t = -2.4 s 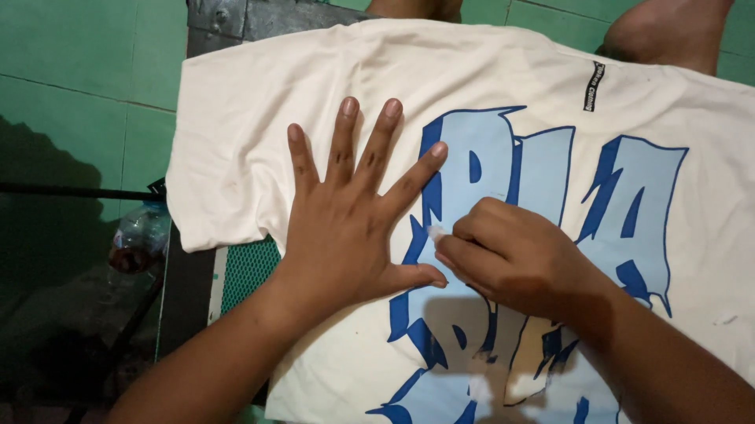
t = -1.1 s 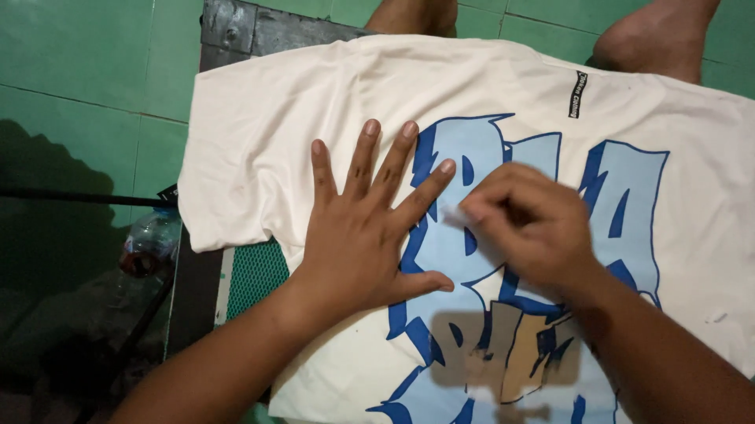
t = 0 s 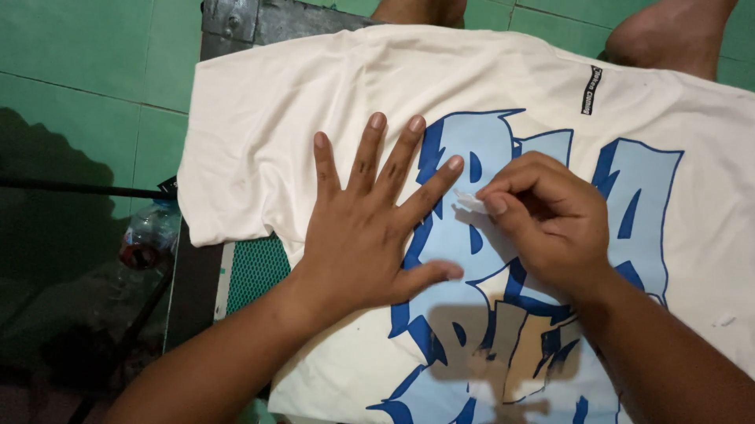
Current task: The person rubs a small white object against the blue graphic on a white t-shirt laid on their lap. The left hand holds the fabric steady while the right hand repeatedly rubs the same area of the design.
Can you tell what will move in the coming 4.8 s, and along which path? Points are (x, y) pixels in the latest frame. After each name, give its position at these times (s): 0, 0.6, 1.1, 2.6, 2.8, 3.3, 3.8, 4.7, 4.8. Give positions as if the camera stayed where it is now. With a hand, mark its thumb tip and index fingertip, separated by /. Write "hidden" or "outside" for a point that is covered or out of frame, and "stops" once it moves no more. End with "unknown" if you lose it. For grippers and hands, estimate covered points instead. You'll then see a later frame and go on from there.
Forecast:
small white wad: (471, 204) (480, 210) (438, 222) (487, 186) (510, 185) (510, 192) (470, 248) (406, 300) (405, 305)
left hand: (468, 273)/(461, 157) (461, 248)/(462, 165) (465, 275)/(453, 156) (459, 287)/(457, 160) (452, 276)/(460, 166) (396, 345)/(388, 259) (435, 360)/(412, 286) (439, 367)/(403, 264) (437, 364)/(403, 265)
right hand: (492, 200)/(483, 197) (499, 205)/(496, 204) (448, 259)/(448, 230) (510, 183)/(496, 183) (527, 182)/(506, 183) (517, 185)/(505, 189) (465, 274)/(470, 257) (418, 321)/(409, 304) (412, 315)/(405, 314)

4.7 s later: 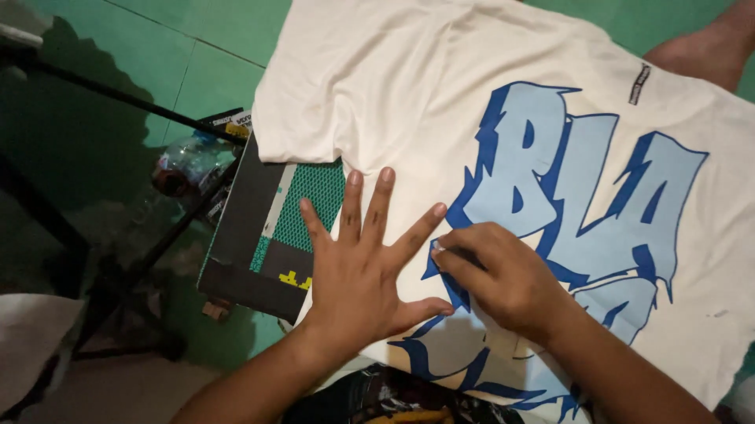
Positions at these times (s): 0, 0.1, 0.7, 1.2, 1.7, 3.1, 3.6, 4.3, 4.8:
small white wad: (435, 245) (437, 243) (440, 247) (427, 246) (429, 249) (468, 218) (482, 265) (468, 286) (461, 279)
left hand: (457, 308)/(443, 204) (455, 307)/(442, 205) (459, 289)/(438, 199) (460, 295)/(433, 199) (461, 296)/(432, 196) (458, 296)/(431, 195) (461, 316)/(468, 232) (474, 318)/(467, 228) (475, 318)/(469, 227)
right hand: (445, 263)/(436, 251) (442, 255)/(438, 249) (445, 262)/(443, 246) (417, 269)/(428, 243) (428, 269)/(430, 254) (481, 213)/(477, 205) (498, 284)/(489, 269) (471, 287)/(469, 289) (458, 292)/(462, 281)

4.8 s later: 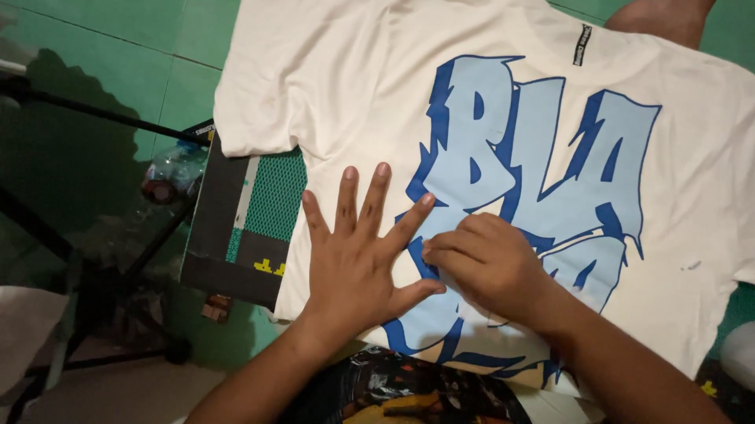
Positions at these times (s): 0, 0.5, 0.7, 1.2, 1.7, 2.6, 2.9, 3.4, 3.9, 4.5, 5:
small white wad: (427, 247) (458, 229) (429, 250) (435, 244) (427, 248) (440, 243) (426, 240) (436, 245) (446, 251) (424, 245) (423, 243)
right hand: (424, 261)/(428, 250) (467, 227)/(461, 219) (425, 260)/(430, 252) (429, 257)/(436, 220) (430, 251)/(429, 245) (439, 250)/(438, 237) (419, 257)/(428, 235) (440, 246)/(438, 235) (450, 260)/(447, 254) (428, 239)/(428, 246) (425, 242)/(434, 243)

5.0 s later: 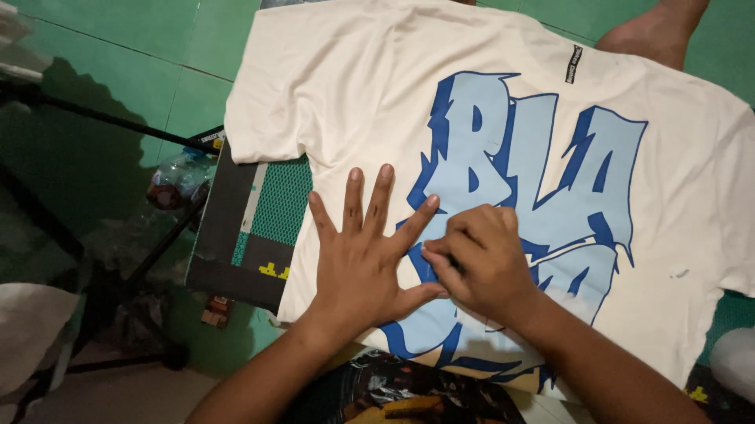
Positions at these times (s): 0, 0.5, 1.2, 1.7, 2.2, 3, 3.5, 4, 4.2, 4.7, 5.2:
small white wad: (425, 249) (445, 247) (442, 252) (425, 249) (427, 247) (438, 244) (427, 247) (426, 242) (458, 231) (445, 244) (427, 255)
left hand: (455, 291)/(436, 196) (453, 287)/(434, 195) (432, 289)/(422, 215) (440, 300)/(421, 214) (439, 301)/(421, 214) (440, 305)/(422, 214) (440, 303)/(423, 214) (439, 303)/(423, 213) (438, 303)/(421, 213) (437, 299)/(423, 214) (440, 314)/(421, 214)
right hand: (426, 248)/(436, 249) (446, 246)/(452, 244) (443, 245)/(450, 248) (427, 247)/(437, 259) (427, 245)/(436, 252) (438, 244)/(447, 252) (428, 247)/(439, 258) (425, 247)/(434, 250) (462, 231)/(468, 235) (454, 245)/(446, 239) (432, 281)/(425, 253)

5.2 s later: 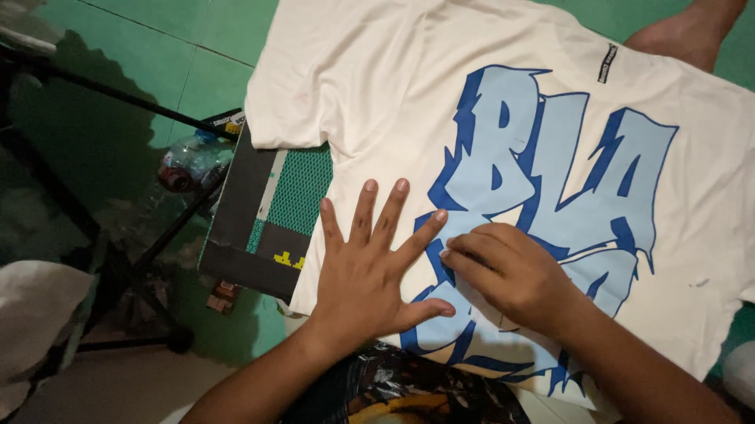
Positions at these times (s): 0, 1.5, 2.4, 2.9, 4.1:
small white wad: (446, 252) (447, 263) (455, 263) (443, 267) (448, 265)
left hand: (458, 312)/(445, 211) (463, 310)/(469, 205) stops
right hand: (449, 279)/(445, 250) (438, 284)/(450, 265) (462, 269)/(458, 261) (442, 274)/(447, 270) (445, 293)/(451, 270)

